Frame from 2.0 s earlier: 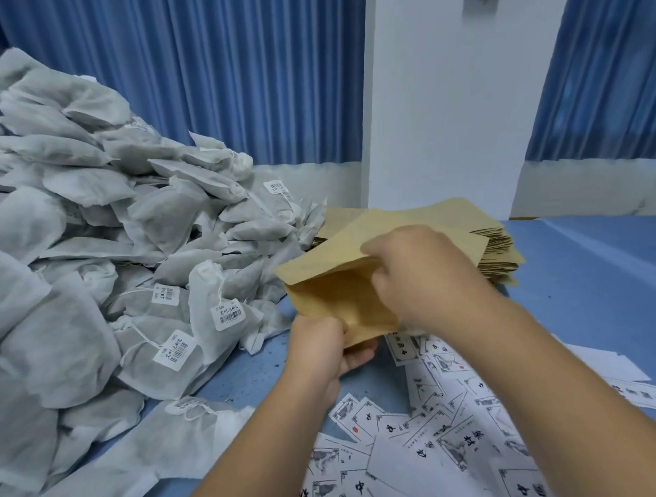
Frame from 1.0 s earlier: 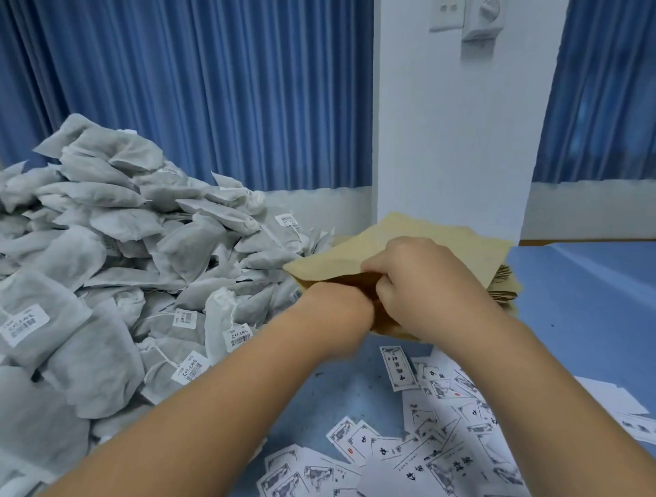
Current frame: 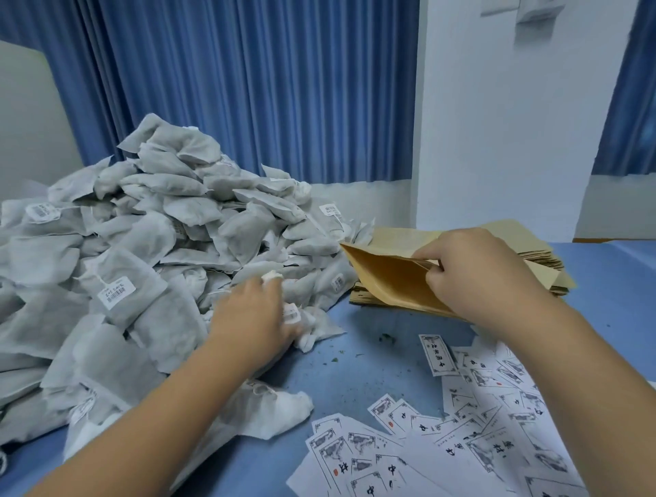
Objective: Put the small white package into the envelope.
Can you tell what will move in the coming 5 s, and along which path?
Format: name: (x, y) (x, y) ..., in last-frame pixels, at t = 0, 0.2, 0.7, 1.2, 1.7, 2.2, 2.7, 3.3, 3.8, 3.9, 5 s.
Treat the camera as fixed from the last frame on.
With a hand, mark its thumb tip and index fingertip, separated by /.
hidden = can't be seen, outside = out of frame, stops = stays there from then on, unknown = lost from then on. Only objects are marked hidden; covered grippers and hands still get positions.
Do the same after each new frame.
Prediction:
kraft paper envelope: (415, 273) (417, 272) (420, 271) (428, 268) (430, 272) (447, 263) (440, 272) (450, 284) (452, 283) (452, 286) (464, 295)
small white sachet: (279, 313) (281, 313) (284, 321) (308, 298) (343, 281) (431, 273) (440, 296) (433, 262) (441, 262) (443, 270) (437, 286)
left hand: (300, 319)/(281, 279) (293, 314)/(273, 275) (308, 316)/(305, 292) (311, 302)/(314, 281) (332, 300)/(337, 264) (388, 290)/(405, 254) (408, 307)/(419, 283) (409, 258)/(396, 256) (410, 277)/(401, 261) (417, 279)/(409, 267) (452, 270)/(417, 262)
right hand: (440, 269)/(414, 266) (446, 266)/(410, 263) (442, 264)/(406, 254) (453, 263)/(415, 256) (451, 267)/(413, 254) (446, 263)/(418, 257) (453, 258)/(425, 255) (444, 259)/(421, 258) (449, 257)/(436, 263) (449, 259)/(427, 258) (453, 261)/(430, 263)

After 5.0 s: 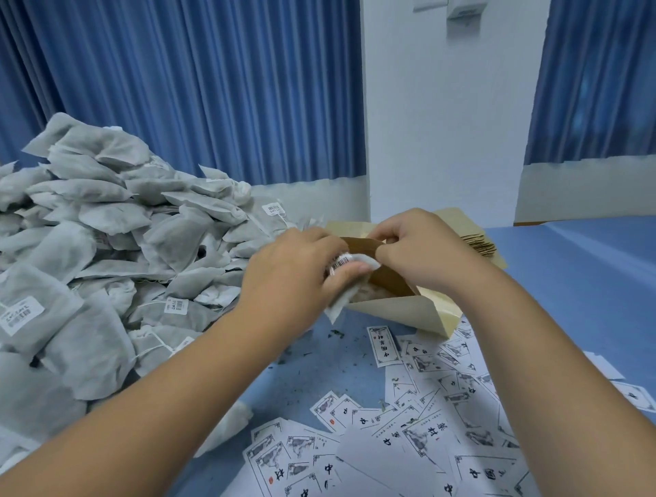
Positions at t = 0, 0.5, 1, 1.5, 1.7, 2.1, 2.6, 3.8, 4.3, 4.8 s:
kraft paper envelope: (395, 285) (387, 287) (377, 295) (363, 307) (363, 307) (366, 302) (379, 299) (379, 257) (366, 264) (361, 276)
small white sachet: (351, 279) (376, 294) (354, 293) (343, 310) (343, 310) (344, 306) (352, 305) (392, 281) (377, 284) (377, 289)
small white sachet: (162, 346) (162, 346) (162, 346) (175, 366) (190, 360) (212, 327) (228, 275) (359, 277) (354, 273) (340, 277)
small white sachet: (268, 342) (268, 342) (268, 342) (268, 342) (268, 342) (268, 342) (268, 342) hidden hidden (288, 339)
left hand: (373, 261)/(347, 255) (365, 277)/(369, 292) (295, 332)/(313, 324) (234, 358)/(214, 330) (211, 362)/(209, 336) (212, 330)/(203, 337) (252, 271)/(257, 258) (350, 286)/(346, 264) (340, 275)/(355, 264) (283, 342)/(282, 333)
right hand: (383, 252)/(361, 256) (384, 255)/(362, 261) (379, 264)/(363, 270) (358, 277)/(347, 284) (360, 278)/(347, 284) (368, 274)/(351, 280) (375, 270)/(360, 277) (393, 224)/(372, 229) (379, 222)/(354, 225) (381, 235)/(357, 235)

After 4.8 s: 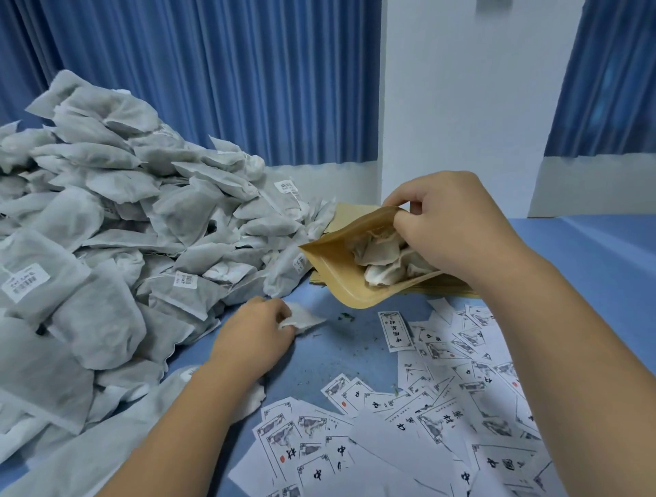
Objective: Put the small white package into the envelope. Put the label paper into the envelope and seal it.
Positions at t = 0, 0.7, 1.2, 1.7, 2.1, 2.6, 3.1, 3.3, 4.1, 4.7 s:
kraft paper envelope: (381, 256) (399, 255) (392, 219) (398, 228) (384, 245) (385, 247) (398, 235) (396, 229) (400, 240) (401, 237)
small white sachet: (297, 319) (355, 255) (400, 242) (396, 263) (394, 274) (377, 258) (378, 253) (379, 251) (381, 243) (381, 240)
printed paper label: (396, 331) (396, 331) (396, 331) (396, 331) (396, 331) (396, 331) (396, 331) (396, 331) (381, 321) (410, 256)
left hand: (292, 321)/(291, 313) (326, 257)/(330, 250) (358, 257)/(359, 256) (377, 245)/(378, 246) (374, 277)/(376, 267) (346, 251)/(364, 244) (366, 236)/(388, 219) (369, 236)/(391, 223) (358, 234)/(373, 218) (365, 235)/(382, 219)
right hand: (406, 213)/(379, 212) (406, 216)/(380, 217) (419, 175)/(392, 171) (404, 196)/(385, 194) (392, 229)/(374, 230) (395, 219)/(391, 214) (390, 272)/(384, 273) (401, 258)/(390, 258) (373, 325)/(401, 328) (416, 270)/(438, 289)

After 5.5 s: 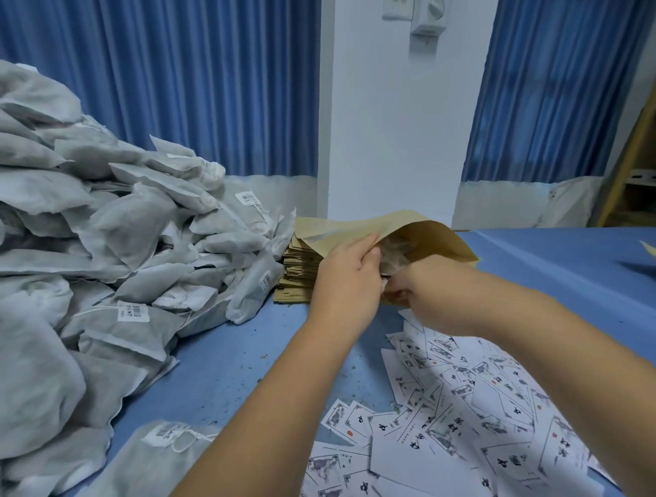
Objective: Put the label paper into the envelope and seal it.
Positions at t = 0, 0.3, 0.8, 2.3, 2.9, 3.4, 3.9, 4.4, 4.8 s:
kraft paper envelope: (390, 246) (397, 244) (430, 238) (381, 427) (383, 419) (380, 429) (381, 440) (400, 410) (417, 404)
small white sachet: (394, 254) (393, 247) (419, 253) hidden hidden hidden hidden hidden hidden
printed paper label: (387, 280) (399, 278) (429, 274) hidden hidden hidden hidden hidden hidden
left hand: (371, 247)/(376, 230) (371, 245)/(383, 226) (365, 229)/(406, 198) outside/(406, 477) outside outside outside outside outside/(381, 489)
right hand: (416, 293)/(400, 308) (399, 281)/(386, 280) (466, 294)/(471, 251) outside (457, 474)/(452, 483) (488, 468)/(482, 469) (459, 487)/(462, 496) (472, 484)/outside (468, 465)/(471, 490)

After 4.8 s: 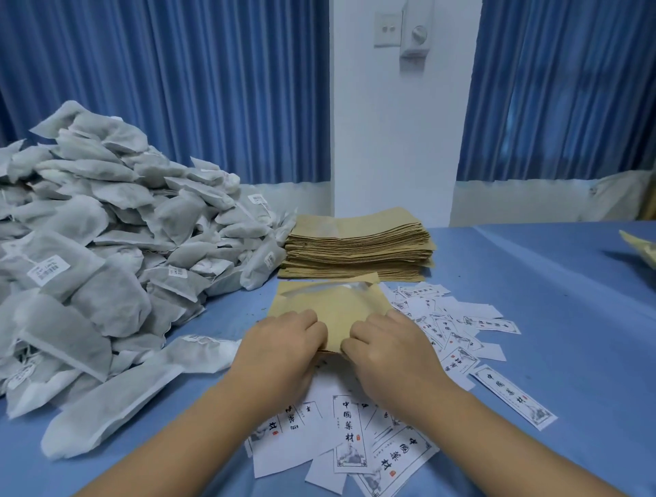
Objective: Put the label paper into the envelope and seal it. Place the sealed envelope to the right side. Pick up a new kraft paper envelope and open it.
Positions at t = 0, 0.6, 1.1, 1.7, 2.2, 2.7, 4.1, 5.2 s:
kraft paper envelope: (331, 310) (334, 322) (324, 316) (406, 269) outside outside hidden hidden
kraft paper envelope: (354, 223) (354, 223) (354, 223) (354, 223) (354, 223) (354, 223) (354, 223) (312, 212)
left hand: (310, 369)/(308, 357) (284, 344)/(268, 361) (232, 298)/(263, 316) (356, 296)/(357, 298) (602, 263)/(599, 259) (581, 278)/(589, 273) (304, 297)/(312, 293) unknown
right hand: (366, 352)/(361, 361) (391, 363)/(392, 362) (386, 365)/(376, 352) (459, 328)/(438, 301) outside outside (386, 256)/(384, 237) (323, 248)/(312, 251)

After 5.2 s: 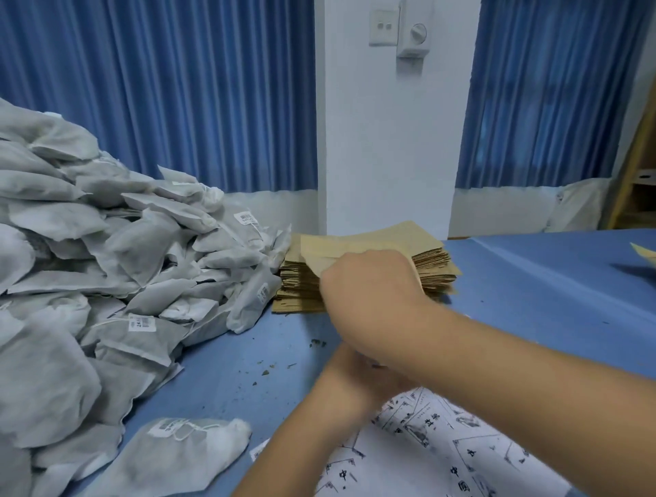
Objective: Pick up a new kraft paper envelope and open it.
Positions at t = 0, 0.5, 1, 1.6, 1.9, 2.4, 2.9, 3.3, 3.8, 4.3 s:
kraft paper envelope: (354, 252) (344, 277) (326, 295) (318, 287) (317, 283) (315, 287) (311, 287) (335, 288) (333, 275) (342, 275)
right hand: (350, 291)/(340, 300) (272, 314)/(293, 299) (320, 325)/(309, 304) (301, 309)/(303, 308) (300, 301)/(300, 301) (288, 302)/(289, 305) (296, 322)/(298, 324) (328, 278)/(329, 291) (366, 258)/(362, 267) (372, 255)/(358, 263)

